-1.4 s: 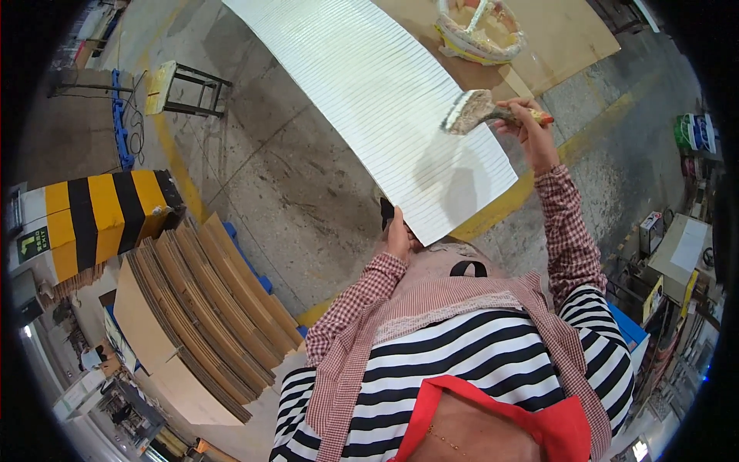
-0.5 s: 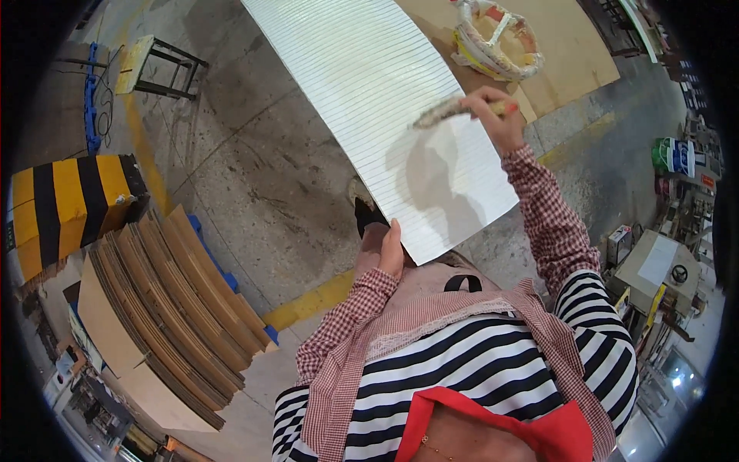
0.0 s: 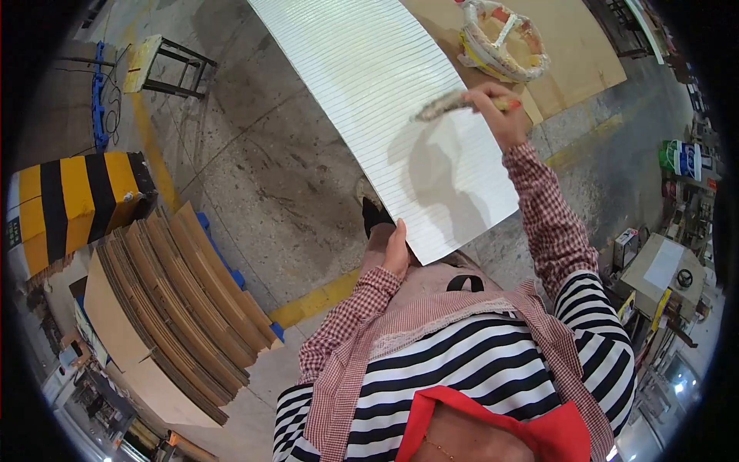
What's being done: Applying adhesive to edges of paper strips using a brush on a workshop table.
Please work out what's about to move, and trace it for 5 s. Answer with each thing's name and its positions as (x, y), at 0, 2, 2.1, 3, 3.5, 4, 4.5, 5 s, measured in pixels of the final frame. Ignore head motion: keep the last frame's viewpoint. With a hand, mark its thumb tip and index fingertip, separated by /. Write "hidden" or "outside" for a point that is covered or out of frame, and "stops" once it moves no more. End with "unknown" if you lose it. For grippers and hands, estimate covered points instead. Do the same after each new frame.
wide glue brush with red-tipped yellow handle: (466, 102) (544, 31) (539, 29) (520, 23) (510, 15) (514, 24) (558, 50) (501, 206)
left hand: (399, 219)/(413, 217) (380, 231)/(407, 221) (379, 233)/(404, 223) (382, 229)/(393, 222) (382, 225)/(391, 218) (378, 219)/(391, 210) (397, 219)/(409, 214) (397, 217)/(406, 215)
right hand: (467, 96)/(467, 104) (552, 24)/(554, 24) (547, 23)/(549, 23) (527, 9)/(529, 12) (519, 4)/(521, 7) (521, 12)/(527, 13) (572, 43)/(568, 43) (504, 200)/(508, 201)

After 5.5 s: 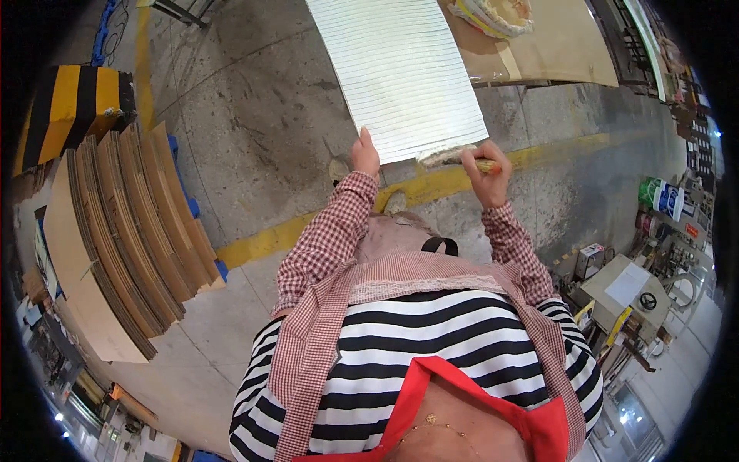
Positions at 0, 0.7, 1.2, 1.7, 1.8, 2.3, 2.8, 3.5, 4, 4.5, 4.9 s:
wide glue brush with red-tipped yellow handle: (460, 159) (465, 116) (440, 96) (437, 105) (428, 97) (429, 113) (454, 77) (465, 86) (468, 91) (512, 85) (449, 34)
right hand: (465, 149)/(474, 157) (468, 122)/(475, 128) (446, 99)/(454, 103) (442, 109)/(449, 112) (430, 102)/(437, 104) (433, 119)/(440, 122) (461, 84)/(468, 88) (472, 83)/(474, 91) (474, 88)/(476, 96) (538, 88)/(529, 82) (459, 30)/(457, 32)

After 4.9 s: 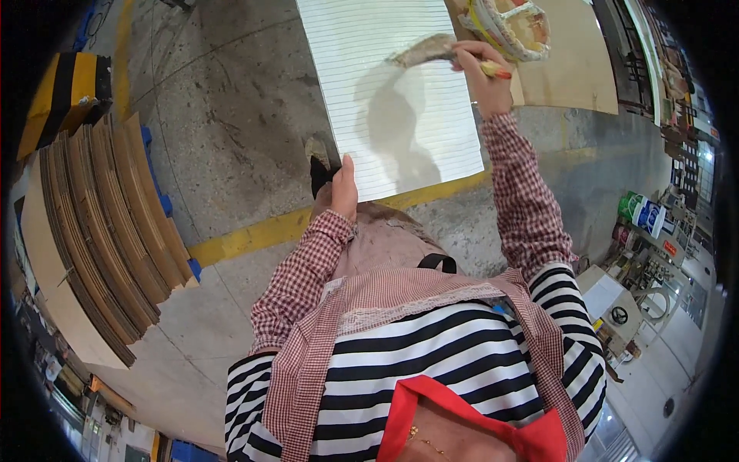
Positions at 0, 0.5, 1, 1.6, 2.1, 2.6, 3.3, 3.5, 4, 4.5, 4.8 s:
wide glue brush with red-tipped yellow handle: (450, 55) (468, 126) (464, 174) (467, 200) (471, 212) (487, 183) (461, 193) (471, 206) (448, 198) (446, 220) (460, 95)
left hand: (345, 156)/(359, 158) (342, 157)/(358, 161) (340, 155)/(355, 158) (335, 153)/(349, 156) (329, 153)/(346, 154) (375, 154)/(400, 151) (402, 151)/(417, 149) (404, 154)/(417, 158) (379, 165)/(383, 152) (365, 161)/(378, 153) (362, 162)/(379, 158)
right hand: (463, 53)/(460, 54) (476, 120)/(478, 125) (474, 166)/(478, 173) (479, 197)/(479, 200) (483, 209)/(483, 212) (513, 193)/(501, 192) (475, 199)/(475, 202) (481, 207)/(481, 211) (459, 207)/(461, 207) (455, 221)/(460, 221) (471, 99)/(473, 100)

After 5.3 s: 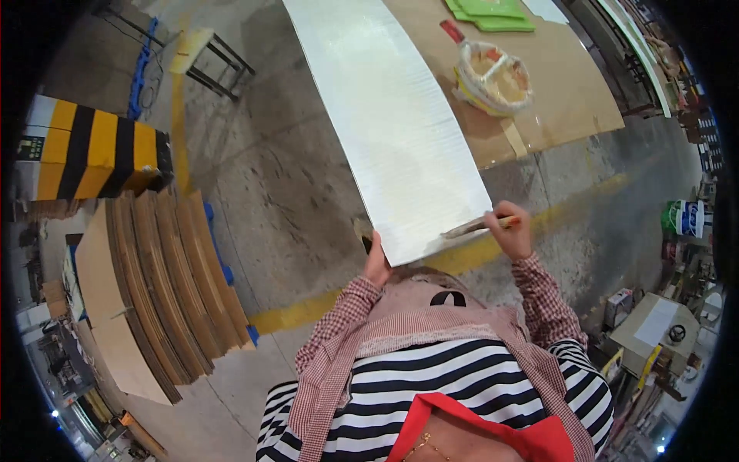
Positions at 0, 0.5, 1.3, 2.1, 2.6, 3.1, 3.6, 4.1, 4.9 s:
wide glue brush with red-tipped yellow handle: (479, 225) (542, 70) (513, 81) (529, 58) (519, 132) (461, 239) (460, 261) (462, 264) (445, 247)
left hand: (373, 230)/(397, 225) (376, 228)/(404, 237) (378, 231)/(403, 242) (385, 234)/(405, 240) (384, 229)/(401, 237) (387, 227)/(401, 235) stops
right hand: (491, 210)/(498, 217) (550, 63)/(551, 66) (511, 69)/(516, 73) (535, 51)/(535, 52) (537, 135)/(534, 134) (463, 242)/(470, 243) (460, 261)/(468, 261) (462, 261)/(468, 261) (448, 253)/(453, 251)

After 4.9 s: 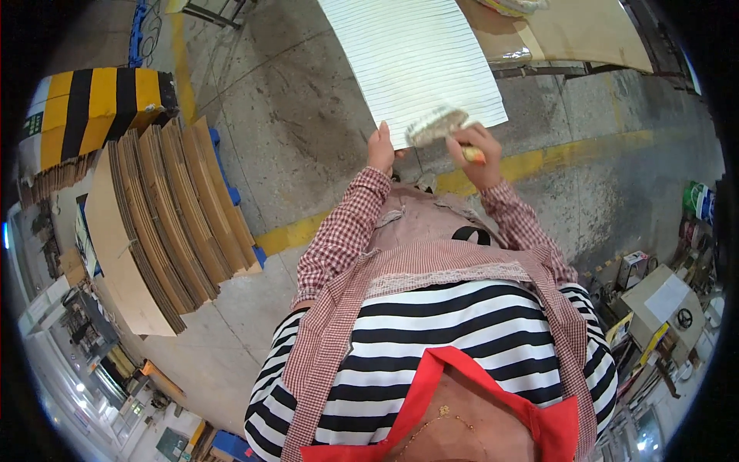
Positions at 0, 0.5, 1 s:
wide glue brush with red-tipped yellow handle: (450, 134) (482, 155) (496, 165)
right hand: (454, 141)/(460, 140) (491, 157)/(496, 161) (505, 166)/(507, 172)

